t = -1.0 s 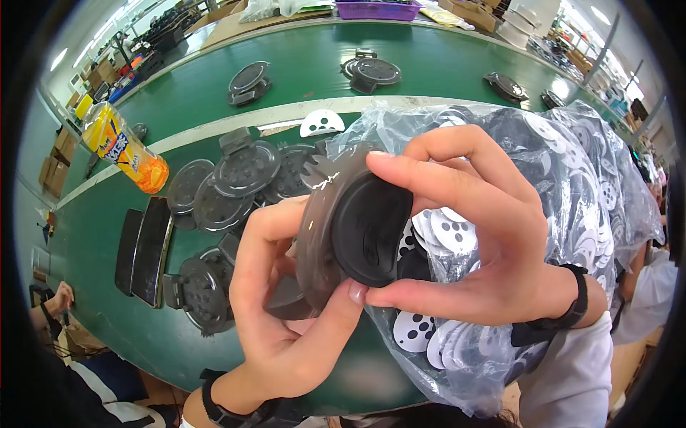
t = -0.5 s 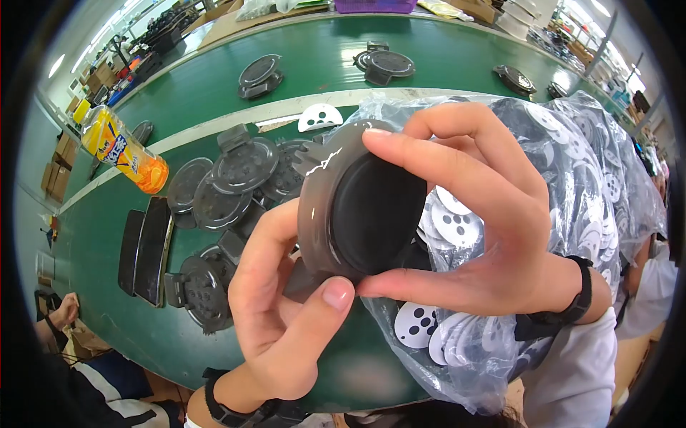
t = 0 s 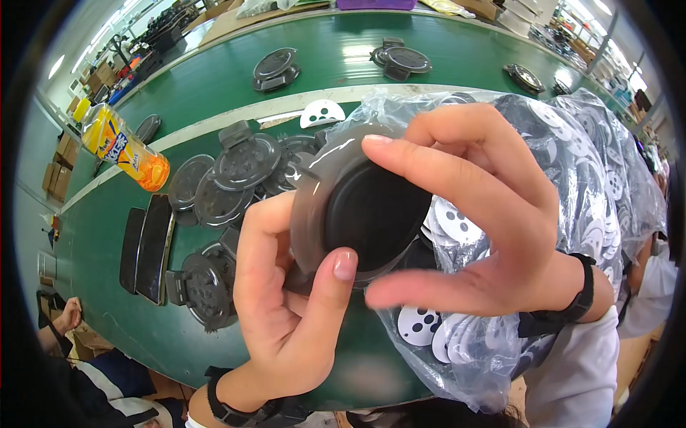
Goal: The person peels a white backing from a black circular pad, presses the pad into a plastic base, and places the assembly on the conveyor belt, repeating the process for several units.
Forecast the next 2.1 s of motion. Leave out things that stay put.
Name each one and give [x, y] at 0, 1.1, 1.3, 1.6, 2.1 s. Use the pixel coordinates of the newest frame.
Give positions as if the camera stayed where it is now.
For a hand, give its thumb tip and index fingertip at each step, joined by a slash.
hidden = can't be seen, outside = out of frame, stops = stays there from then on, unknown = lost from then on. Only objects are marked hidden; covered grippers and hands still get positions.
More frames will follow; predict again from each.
translucent gray round plastic base: [357, 205] [360, 236] [358, 234] [365, 223] [418, 16]
black circular pad: [374, 215] [361, 231] [360, 232] [373, 225] [416, 13]
left hand: [350, 254]/[318, 193] [368, 260]/[331, 193] [383, 278]/[330, 199] [359, 247]/[328, 192] [252, 202]/[227, 147]
right hand: [381, 286]/[388, 144] [405, 229]/[380, 197] [404, 250]/[373, 186] [406, 266]/[369, 185] [418, 7]/[416, 12]

